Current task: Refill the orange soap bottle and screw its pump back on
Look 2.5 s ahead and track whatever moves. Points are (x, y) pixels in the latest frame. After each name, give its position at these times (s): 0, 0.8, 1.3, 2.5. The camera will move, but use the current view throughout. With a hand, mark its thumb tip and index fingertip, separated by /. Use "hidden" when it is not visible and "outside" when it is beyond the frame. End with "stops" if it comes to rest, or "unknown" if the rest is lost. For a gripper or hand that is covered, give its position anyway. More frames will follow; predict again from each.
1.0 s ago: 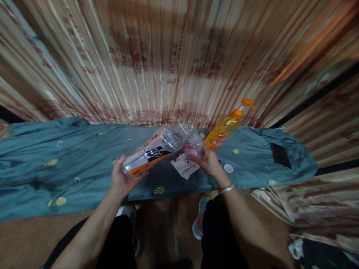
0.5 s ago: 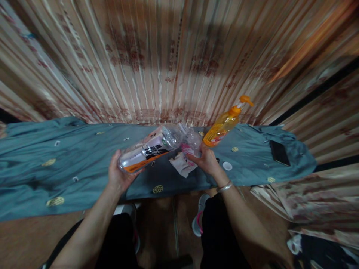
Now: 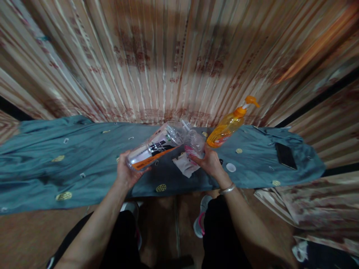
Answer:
left hand: (132, 151)/(141, 147) (136, 153)/(146, 151) (138, 158)/(144, 148) unknown

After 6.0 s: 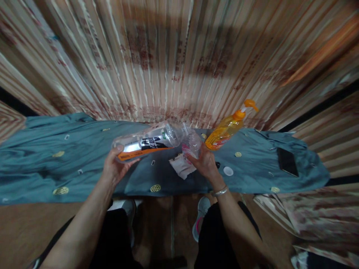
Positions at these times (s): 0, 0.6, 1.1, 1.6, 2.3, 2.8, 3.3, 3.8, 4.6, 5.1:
large clear bottle with silver and orange label: hidden (162, 153) (164, 157) (162, 156) (160, 156) (156, 150) (152, 146) (149, 141) stops

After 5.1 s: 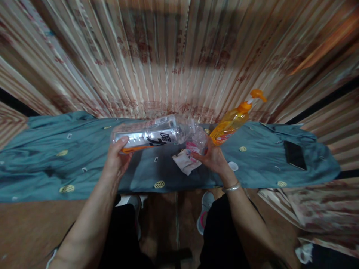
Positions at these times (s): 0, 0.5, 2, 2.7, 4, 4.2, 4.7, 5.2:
left hand: (132, 135)/(124, 124) (131, 135)/(124, 123) (133, 134)/(124, 123) (127, 135)/(120, 127) (123, 133)/(114, 122) (124, 133)/(113, 119) (123, 134)/(112, 122) (122, 135)/(109, 116)

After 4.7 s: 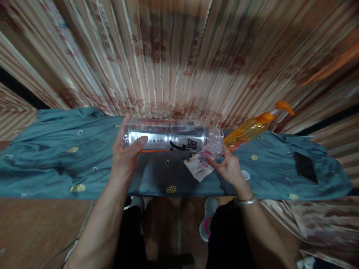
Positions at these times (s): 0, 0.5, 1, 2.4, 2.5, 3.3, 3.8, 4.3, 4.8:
left hand: (148, 138)/(134, 124) (146, 138)/(131, 116) (147, 137)/(132, 116) (149, 139)/(135, 116) (149, 140)/(135, 116) (149, 141)/(133, 116) (147, 145)/(132, 115) stops
right hand: (204, 156)/(213, 143) (205, 156)/(212, 144) (205, 157)/(222, 136) (210, 153)/(215, 142) stops

